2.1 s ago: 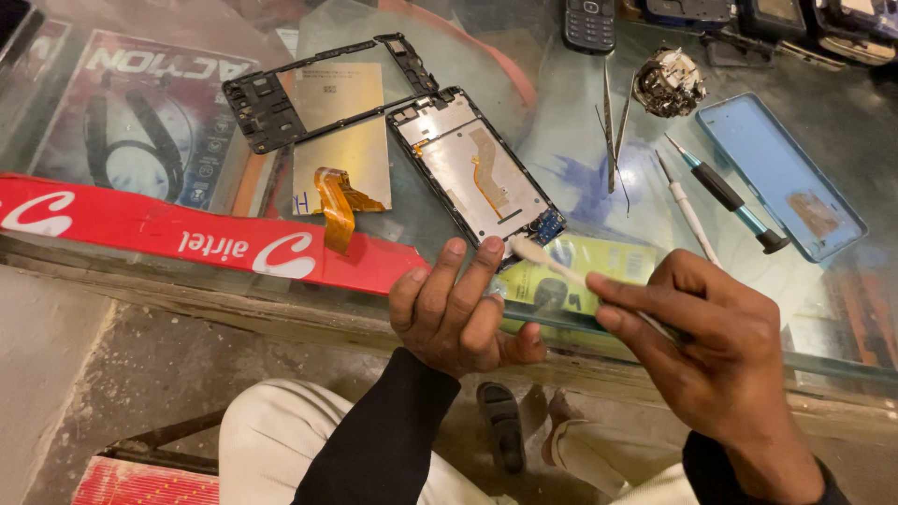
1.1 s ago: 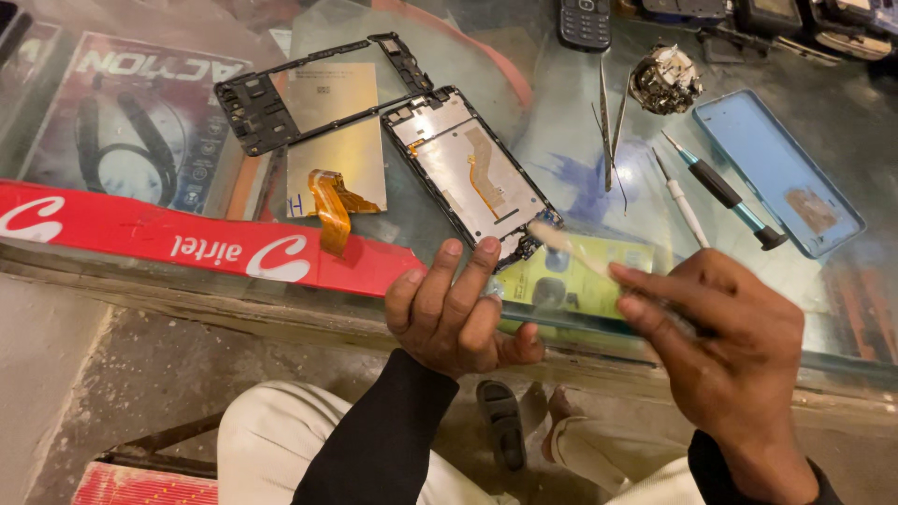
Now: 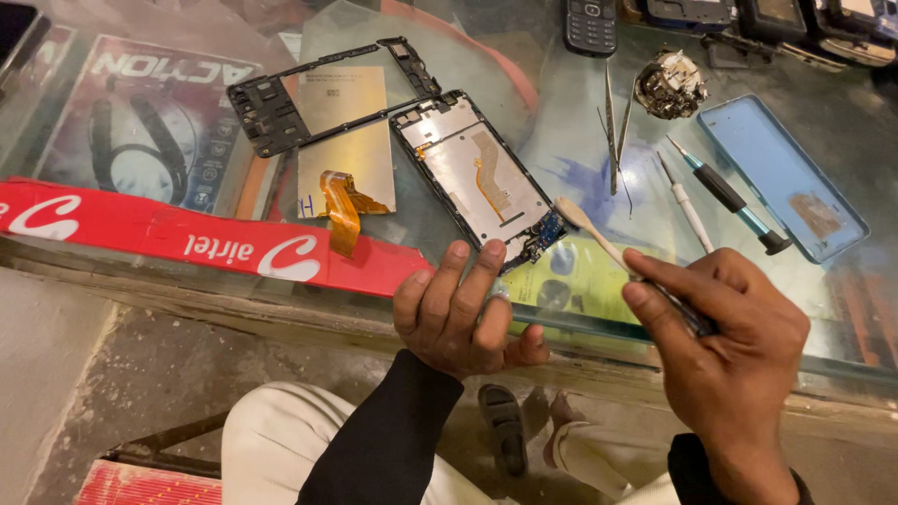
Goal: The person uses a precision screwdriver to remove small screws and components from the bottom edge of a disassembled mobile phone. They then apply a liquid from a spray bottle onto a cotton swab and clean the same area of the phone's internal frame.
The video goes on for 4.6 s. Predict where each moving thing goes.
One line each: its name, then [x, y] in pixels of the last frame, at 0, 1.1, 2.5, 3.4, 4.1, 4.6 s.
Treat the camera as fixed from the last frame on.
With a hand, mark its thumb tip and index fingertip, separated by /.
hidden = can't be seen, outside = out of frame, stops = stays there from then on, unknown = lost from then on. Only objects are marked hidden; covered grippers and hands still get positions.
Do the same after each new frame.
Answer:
white toothbrush with blue bristles: [622, 261] [593, 284] [571, 276] [563, 284] [608, 276] [611, 272]
left hand: [532, 321]/[500, 298] [537, 324]/[514, 256] stops
right hand: [628, 292]/[642, 251] [605, 313]/[610, 266] [581, 314]/[583, 286] [568, 324]/[569, 288] [599, 324]/[603, 298] [601, 321]/[602, 296]

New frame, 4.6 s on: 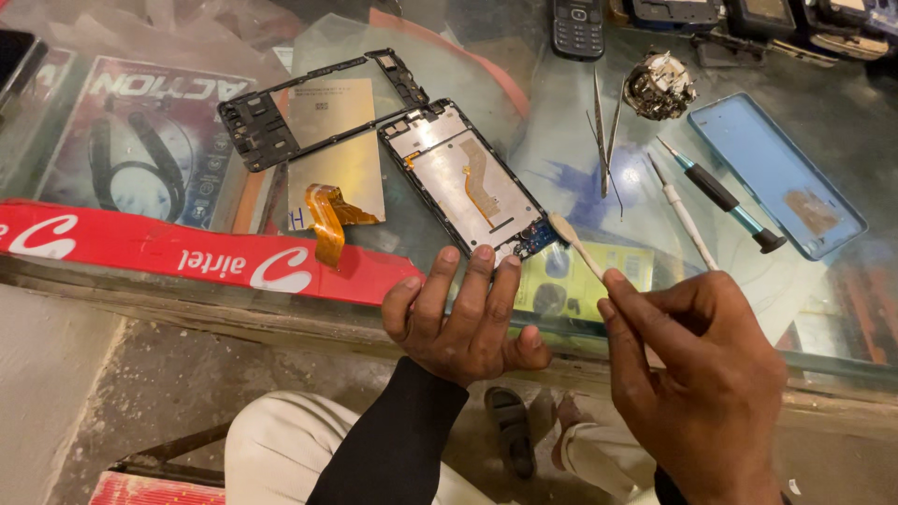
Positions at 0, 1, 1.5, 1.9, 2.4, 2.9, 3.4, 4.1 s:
white toothbrush with blue bristles: [600, 276] [575, 282] [565, 289] [554, 293] [561, 317] [560, 306] [605, 312] [622, 233]
opened phone chassis with silver plate: [467, 185] [464, 184] [465, 185] [462, 185] [457, 185] [455, 184] [456, 186] [509, 235]
left hand: [530, 325]/[506, 256] [531, 323]/[505, 255] [531, 323]/[504, 255] [533, 325]/[506, 257] [534, 324]/[502, 257] [532, 324]/[500, 253] [530, 327]/[503, 255] [555, 326]/[547, 306]
right hand: [593, 326]/[591, 301] [580, 317]/[578, 280] [579, 333]/[574, 297] [563, 345]/[560, 310] [567, 361]/[565, 325] [570, 352]/[564, 315] [615, 342]/[623, 306] [633, 258]/[637, 223]

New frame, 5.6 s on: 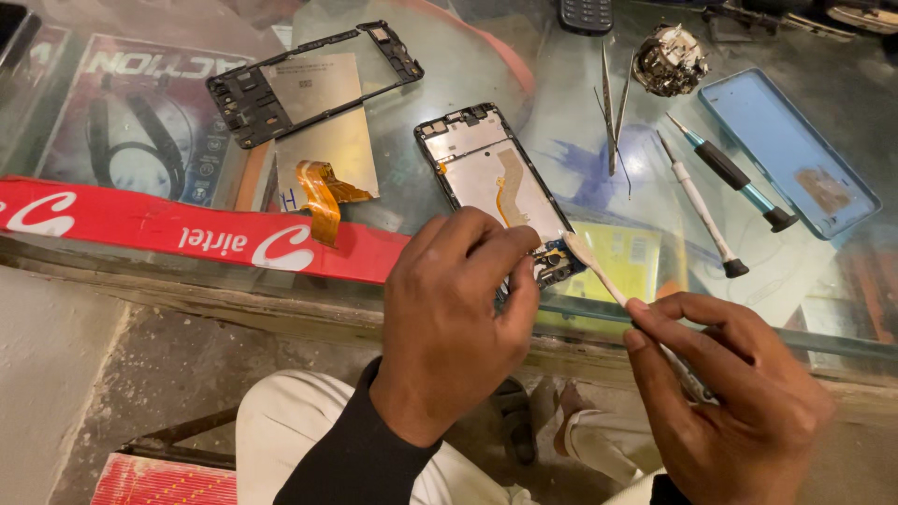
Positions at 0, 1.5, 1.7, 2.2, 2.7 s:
white toothbrush with blue bristles: [626, 303] [587, 327] [569, 283] [573, 299] [582, 345]
left hand: [521, 268]/[531, 245] [530, 296]/[521, 250] stops
right hand: [638, 336]/[645, 299] [595, 349]/[595, 318] [588, 338]/[585, 309] [583, 347]/[580, 315] [589, 381]/[582, 345]

